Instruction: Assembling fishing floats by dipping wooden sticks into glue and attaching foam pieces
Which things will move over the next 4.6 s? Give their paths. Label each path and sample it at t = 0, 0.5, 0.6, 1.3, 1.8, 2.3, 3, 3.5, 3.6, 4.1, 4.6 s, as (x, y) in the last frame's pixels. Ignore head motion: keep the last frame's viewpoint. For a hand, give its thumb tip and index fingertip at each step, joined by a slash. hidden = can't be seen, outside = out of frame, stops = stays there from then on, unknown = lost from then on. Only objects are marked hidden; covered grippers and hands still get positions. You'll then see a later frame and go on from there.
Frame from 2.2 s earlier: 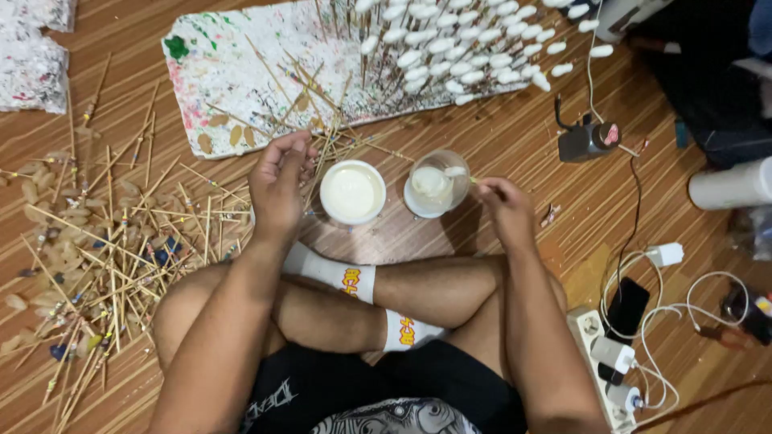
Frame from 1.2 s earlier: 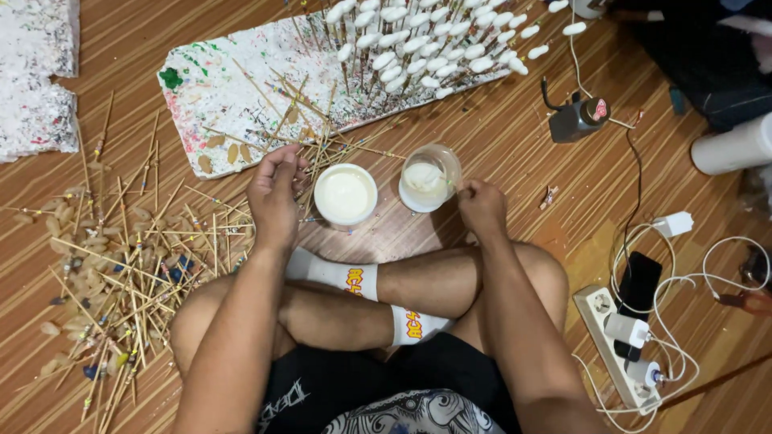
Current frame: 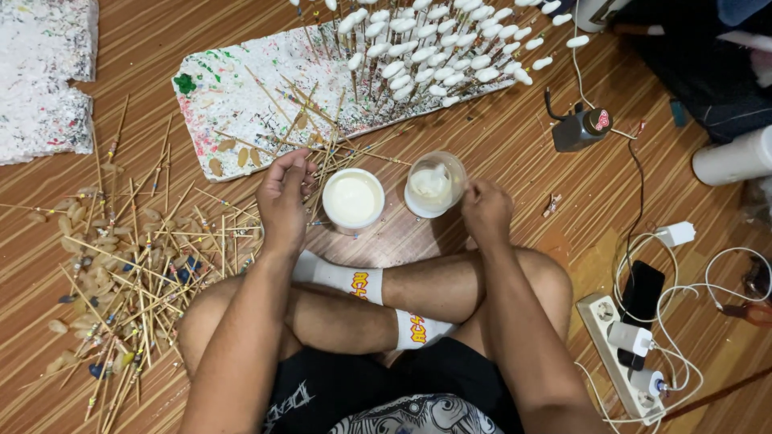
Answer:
wooden stick with white-coated float: (443, 174) (440, 168) (443, 167) (460, 183) (451, 178) (356, 118) (275, 22) (282, 22) (283, 23) (286, 28) (290, 32)
left hand: (300, 163)/(305, 152) (298, 161)/(303, 151) (296, 161)/(301, 151) (313, 167)/(315, 157) (403, 204)/(406, 187) (349, 154)/(344, 144) (294, 65)/(295, 61) (299, 63)/(300, 60) (299, 64)/(301, 61) (301, 68)/(302, 66) (303, 68)/(304, 67)
right hand: (467, 190)/(467, 190) (463, 184)/(463, 180) (466, 184)/(463, 179) (449, 187)/(449, 180) (428, 193)/(433, 187) (395, 163)/(393, 142) (359, 133)/(360, 124) (350, 141)/(357, 131) (347, 140)/(355, 131) (348, 141)/(357, 134) (352, 145)/(358, 134)

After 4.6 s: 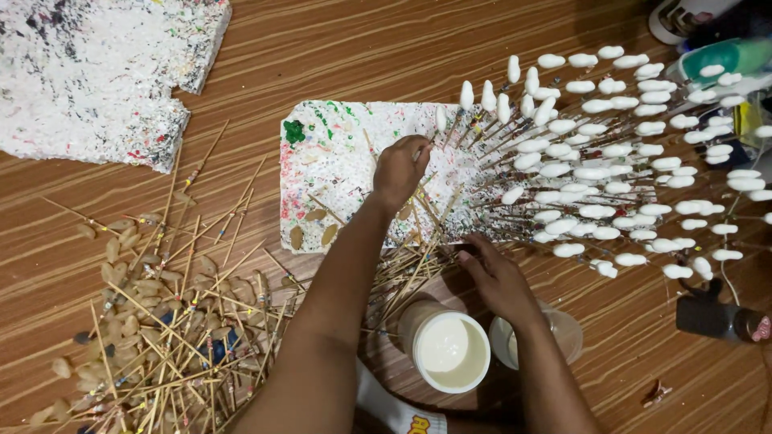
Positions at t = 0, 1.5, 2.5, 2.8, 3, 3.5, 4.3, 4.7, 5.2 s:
wooden stick with white-coated float: (439, 124) (412, 118) stops
thin wooden stick: hidden hidden hidden hidden hidden (299, 190) (365, 184) (322, 167) (420, 318)
oval foam float body: (329, 235) (287, 187) hidden hidden hidden hidden hidden hidden hidden
left hand: (427, 148)/(428, 146) (296, 208)/(293, 191) (304, 195)/(313, 171) (313, 195)/(323, 176) (339, 213)/(341, 210) (336, 217)/(343, 209) (352, 191)/(351, 181) (327, 178)/(319, 172) (387, 265)/(396, 258)
right hand: (461, 259)/(466, 240) (513, 320)/(507, 298) (500, 311)/(494, 288) (500, 311)/(494, 288) (501, 309)/(494, 288) (501, 310)/(495, 288) (508, 311)/(504, 287) (511, 318)/(506, 292) (446, 368)/(438, 366)

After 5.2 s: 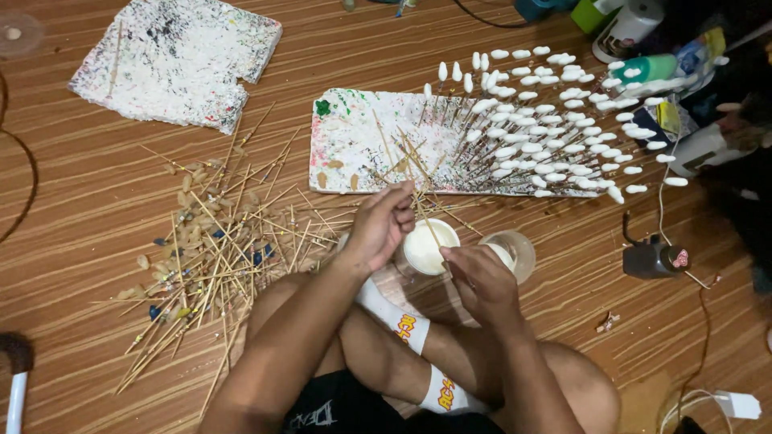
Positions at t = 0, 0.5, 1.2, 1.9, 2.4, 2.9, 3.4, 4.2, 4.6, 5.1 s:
thin wooden stick: (428, 224) (481, 235) (504, 269) (499, 281) (484, 270) (464, 280) (477, 318) (521, 282) (465, 263) (454, 265)
oval foam float body: hidden (440, 222) (456, 239) (463, 248) (469, 234) (467, 237) (457, 235) (443, 232) (431, 250) (421, 256)
left hand: (405, 187)/(411, 186) (445, 226)/(453, 199) (455, 243)/(459, 226) (459, 250)/(463, 245) (443, 225)/(453, 204) (446, 233)/(462, 214) (451, 244)/(463, 230) (443, 242)/(449, 223) (409, 192)/(411, 175) (408, 188)/(412, 175)
right hand: (447, 262)/(440, 251) (494, 254)/(486, 236) (478, 249)/(477, 240) (471, 260)/(465, 258) (471, 257)/(473, 248) (465, 263)/(471, 253) (469, 265)/(466, 253) (502, 271)/(495, 263) (466, 263)/(460, 260) (445, 259)/(438, 259)

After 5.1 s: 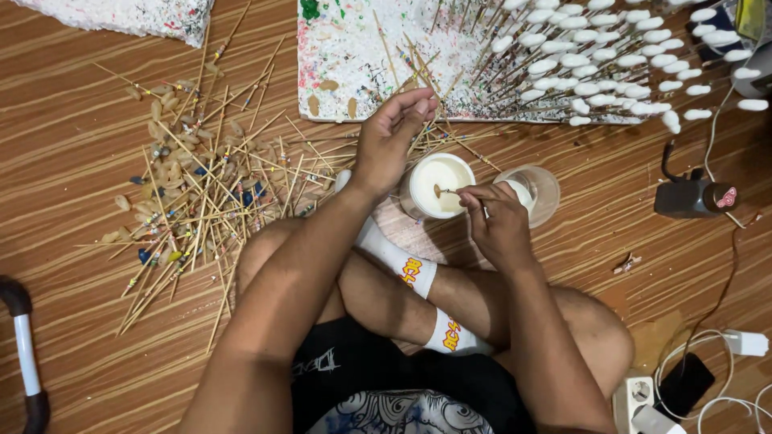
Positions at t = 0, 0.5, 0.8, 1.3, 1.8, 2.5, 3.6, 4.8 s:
thin wooden stick: (475, 201) (478, 196) (481, 197) (501, 197) (494, 234) (494, 213) stops
oval foam float body: (437, 190) (439, 189) (438, 190) (453, 170) (454, 165) (467, 170) (462, 177) (469, 174)
left hand: (425, 106)/(430, 88) (426, 104)/(435, 90) (426, 105)/(434, 92) (432, 173)/(443, 172) (465, 185)/(474, 187) (457, 200)/(467, 209) (398, 121)/(417, 129) (397, 120)/(417, 129)
right hand: (465, 194)/(457, 193) (471, 190)/(465, 198) (476, 189)/(467, 194) (506, 197)/(495, 192) (494, 238)/(484, 223) (489, 216)/(487, 192) (488, 217)/(482, 202) (495, 217)/(488, 206)

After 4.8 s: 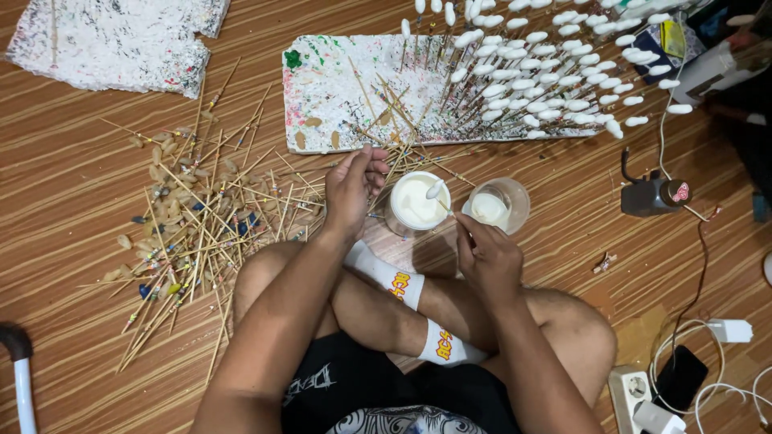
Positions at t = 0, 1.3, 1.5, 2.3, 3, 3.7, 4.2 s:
thin wooden stick: (461, 222) (479, 238) (480, 239) (528, 228) (519, 223) (531, 229) (562, 225)
oval foam float body: (434, 189) (501, 176) (502, 175) (498, 207) (488, 215) (503, 209) (535, 198)
right hand: (462, 226)/(455, 216) (489, 230)/(481, 214) (490, 230)/(482, 214) (528, 233)/(526, 224) (515, 223)/(513, 225) (531, 235)/(528, 227) (554, 232)/(556, 219)

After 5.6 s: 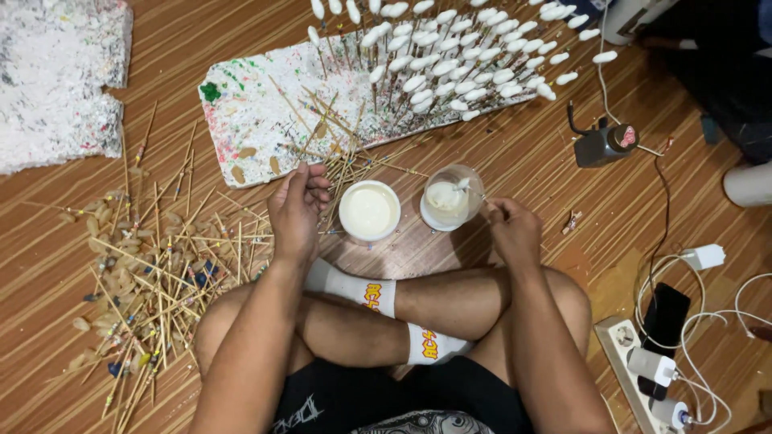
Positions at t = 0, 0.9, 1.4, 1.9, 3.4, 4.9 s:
thin wooden stick: (490, 203) (492, 205) (492, 197) (492, 192) (464, 184) (311, 59)
oval foam float body: (464, 183) (463, 186) (466, 175) (468, 173) (474, 170) (305, 29)
left hand: (300, 166)/(322, 169) (301, 167)/(321, 170) (301, 167)/(323, 171) (301, 168)/(321, 171) (439, 186)/(443, 175) (308, 74)/(310, 68)
right hand: (490, 210)/(487, 205) (492, 210)/(489, 204) (495, 206)/(492, 197) (495, 205)/(496, 199) (450, 179)/(456, 172) (375, 155)/(382, 148)

